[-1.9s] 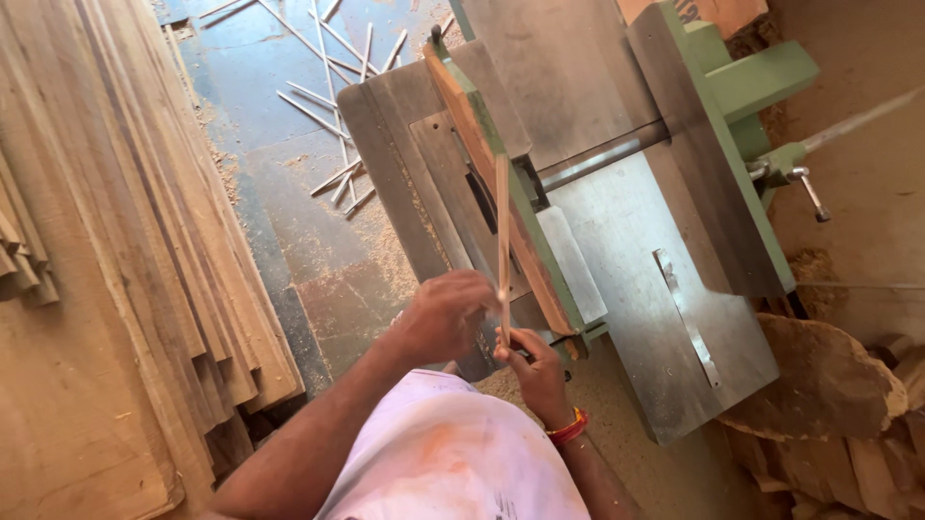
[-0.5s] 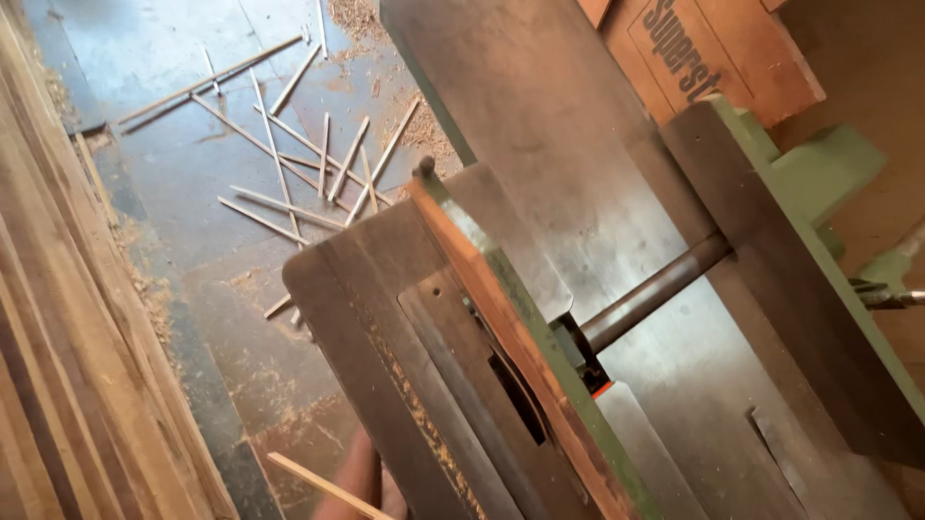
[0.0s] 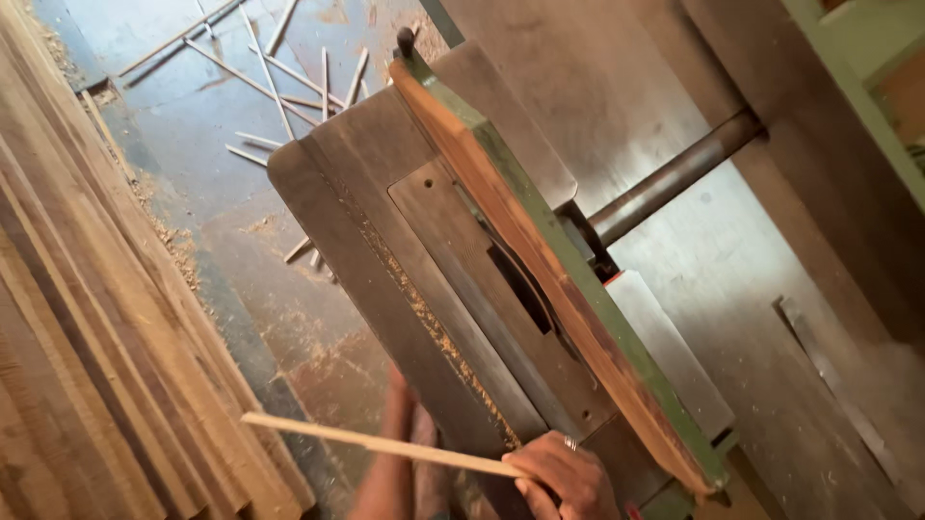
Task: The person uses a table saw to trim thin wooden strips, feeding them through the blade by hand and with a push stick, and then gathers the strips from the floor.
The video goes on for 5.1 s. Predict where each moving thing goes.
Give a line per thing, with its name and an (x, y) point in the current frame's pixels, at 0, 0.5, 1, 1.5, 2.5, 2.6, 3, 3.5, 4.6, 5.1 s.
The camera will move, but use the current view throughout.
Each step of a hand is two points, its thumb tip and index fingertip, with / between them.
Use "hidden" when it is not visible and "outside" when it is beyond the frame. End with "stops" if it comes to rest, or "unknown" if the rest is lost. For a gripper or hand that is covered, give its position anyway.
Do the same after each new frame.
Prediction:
thin wooden strip: (387, 445) (362, 452) outside outside (583, 424) (585, 423) (583, 411) (565, 370) (527, 324) (518, 305)
left hand: (403, 375)/(398, 375) (495, 467)/(493, 465) outside/(486, 465) outside/(658, 505) (582, 453)/(558, 404) (588, 454)/(558, 401) (603, 447)/(555, 387) (600, 414)/(551, 363) (579, 383)/(541, 334) (571, 375)/(545, 335)
right hand: (523, 484)/(518, 464) (513, 473)/(504, 454) outside outside (644, 519)/(631, 490) (642, 508)/(625, 474) outside/(633, 474) (629, 473)/(613, 446) (584, 430)/(561, 398) (574, 400)/(552, 368)

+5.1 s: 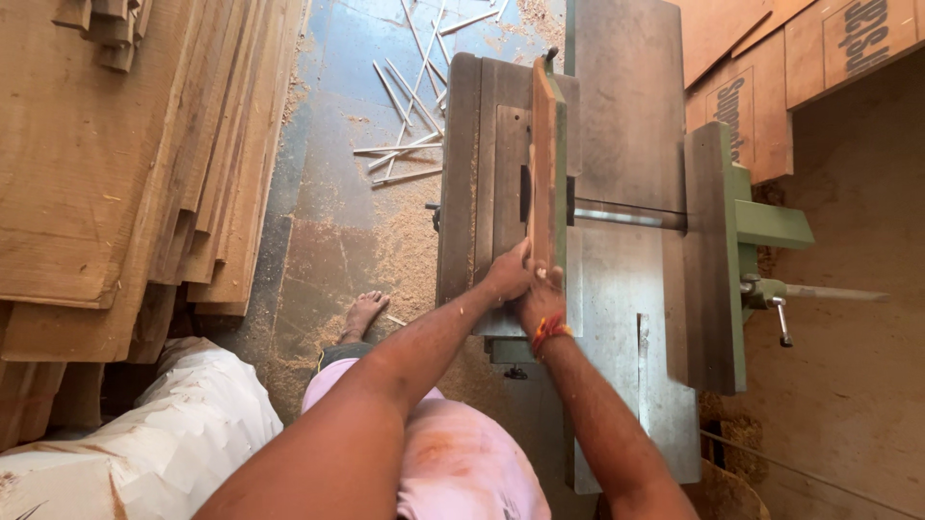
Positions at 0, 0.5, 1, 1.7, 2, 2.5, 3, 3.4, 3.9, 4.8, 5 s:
thin wooden strip: (530, 209) (538, 299) (538, 298) (553, 335) (551, 325) (524, 332) (534, 320) (531, 312) (529, 287) (529, 240) (531, 236)
left hand: (533, 261)/(531, 239) (519, 324)/(528, 295) (530, 305)/(521, 285) (543, 336)/(549, 321) (542, 344)/(543, 338) (522, 345)/(516, 331) (513, 323)/(524, 286) (512, 332)/(527, 280) (508, 315)/(520, 260) (518, 311)/(520, 260) (524, 304)/(527, 248)
right hand: (518, 293)/(517, 270) (529, 380)/(546, 350) (538, 368)/(534, 350) (526, 434)/(538, 403) (527, 427)/(540, 398) (507, 418)/(518, 390) (525, 406)/(531, 389) (522, 409)/(532, 381) (524, 386)/(525, 355) (528, 330)/(529, 316) (530, 322)/(530, 308)

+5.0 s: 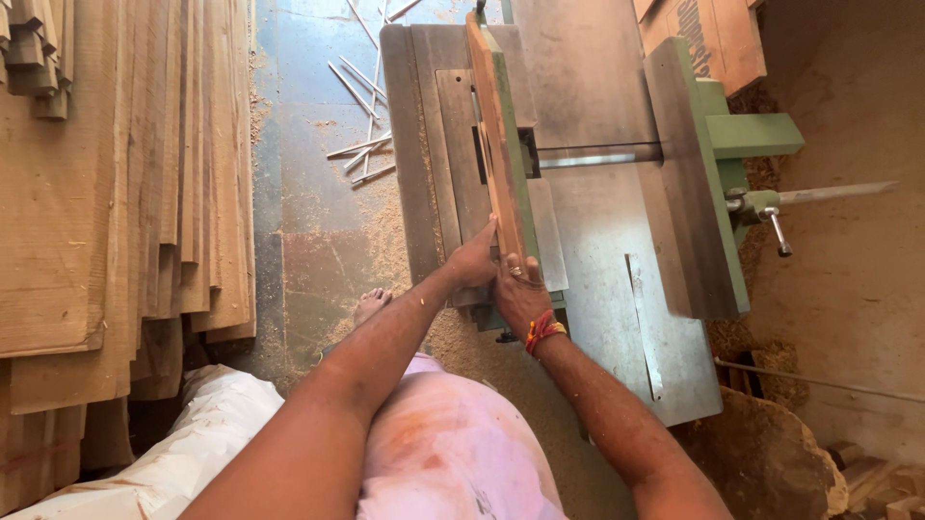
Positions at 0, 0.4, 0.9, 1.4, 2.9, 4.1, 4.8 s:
thin wooden strip: (491, 195) (496, 179) (485, 156) (482, 154) (518, 286) (503, 261) (496, 254)
left hand: (498, 265)/(491, 208) (489, 276)/(495, 224) (479, 254)/(486, 205) (484, 245)/(485, 199) (517, 288)/(520, 284) (489, 301)/(496, 255) (491, 302)/(494, 253)
right hand: (506, 281)/(504, 268) (506, 268)/(504, 257) (496, 241)/(494, 220) (498, 234)/(494, 220) (557, 358)/(558, 341) (509, 359)/(508, 326) (502, 354)/(501, 325)

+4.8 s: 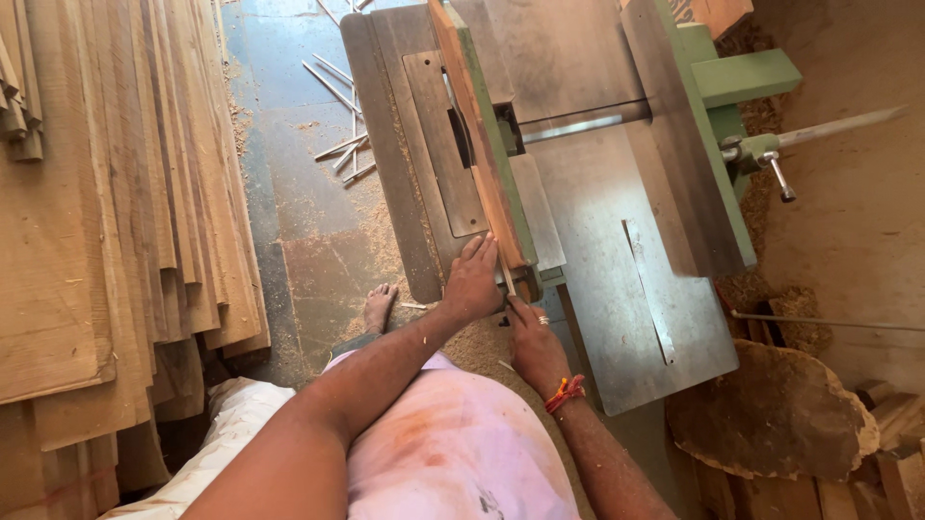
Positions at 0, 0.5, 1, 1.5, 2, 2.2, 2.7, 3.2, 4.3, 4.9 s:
thin wooden strip: (494, 238) (494, 228) (483, 196) (473, 185) (491, 221) (503, 249) (508, 273) (501, 257) (508, 264) (654, 266)
thin wood offcut sliver: hidden hidden hidden hidden hidden hidden (498, 266) (469, 318) (269, 244) (269, 244)
left hand: (497, 287)/(492, 237) (505, 286)/(493, 231) (490, 265)/(492, 235) (485, 242)/(482, 207) (493, 286)/(496, 255) (486, 322)/(498, 273) (501, 304)/(485, 321) (458, 282)/(459, 274) (509, 289)/(518, 276) (508, 304)/(527, 300)
right hand: (515, 337)/(509, 308) (520, 317)/(511, 295) (506, 302)/(499, 257) (475, 284)/(478, 242) (490, 319)/(496, 278) (519, 332)/(528, 305) (540, 377)/(545, 372) (514, 364)/(517, 356) (515, 382)/(526, 362) (664, 327)/(679, 323)

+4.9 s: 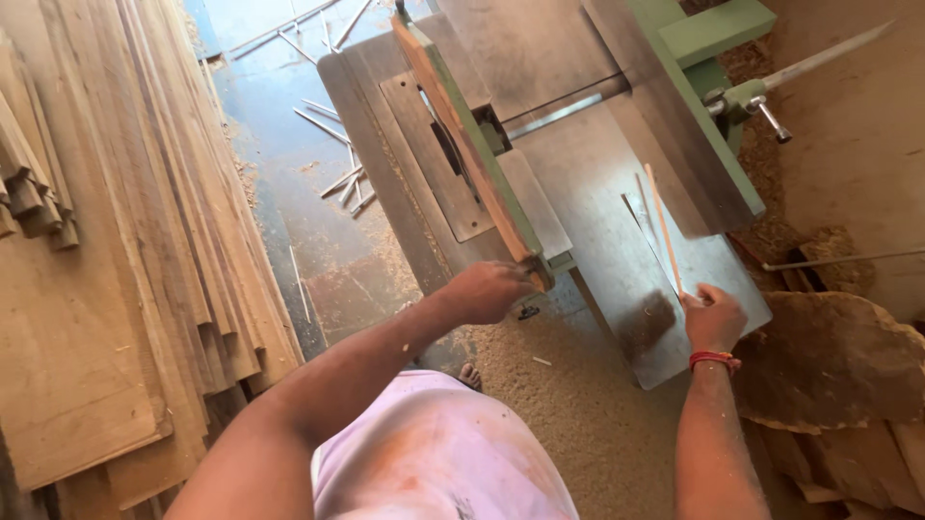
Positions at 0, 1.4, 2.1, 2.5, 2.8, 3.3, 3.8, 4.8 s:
bunch of wooden strips: (321, 118) (321, 118) (321, 118) (321, 118) (321, 118) (321, 118) (321, 118) (347, 137)
bunch of wooden strips: (351, 188) (351, 188) (351, 188) (351, 188) (351, 188) (351, 188) (351, 188) (441, 172)
left hand: (516, 296)/(534, 289) (532, 252)/(531, 248) (537, 248)/(536, 246) (536, 251)/(538, 250) (526, 251)/(553, 222) (253, 198)/(263, 189) (258, 166)/(266, 163) (355, 153)/(334, 167)
right hand: (684, 290)/(699, 284) (519, 312)/(530, 317) (514, 317)/(527, 326) (518, 333)/(523, 331) (501, 291)/(505, 291) (371, 276)/(375, 274) (269, 144)/(268, 145) (417, 159)/(428, 156)

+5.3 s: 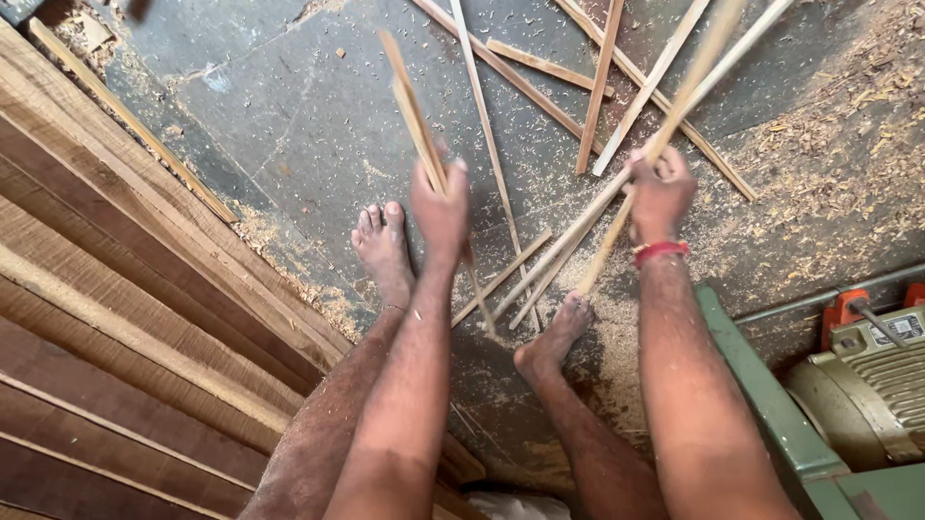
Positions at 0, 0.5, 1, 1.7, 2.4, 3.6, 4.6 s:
bunch of wooden strips: (432, 166) (487, 265) (382, 153) (281, 129) (509, 221) (516, 400) (510, 360)
bunch of wooden strips: (653, 156) (610, 228) (668, 161) (575, 158) (564, 215) outside (835, 153)
left hand: (457, 169)/(441, 149) (502, 270)/(493, 258) (397, 127)/(366, 126) (329, 103)/(309, 104) (536, 218)/(526, 208) (598, 475)/(587, 441) (583, 406)/(565, 390)
right hand: (634, 156)/(644, 144) (577, 224)/(605, 221) (652, 148)/(674, 147) (552, 177)/(591, 135) (533, 242)/(536, 214) outside (797, 154)/(842, 162)

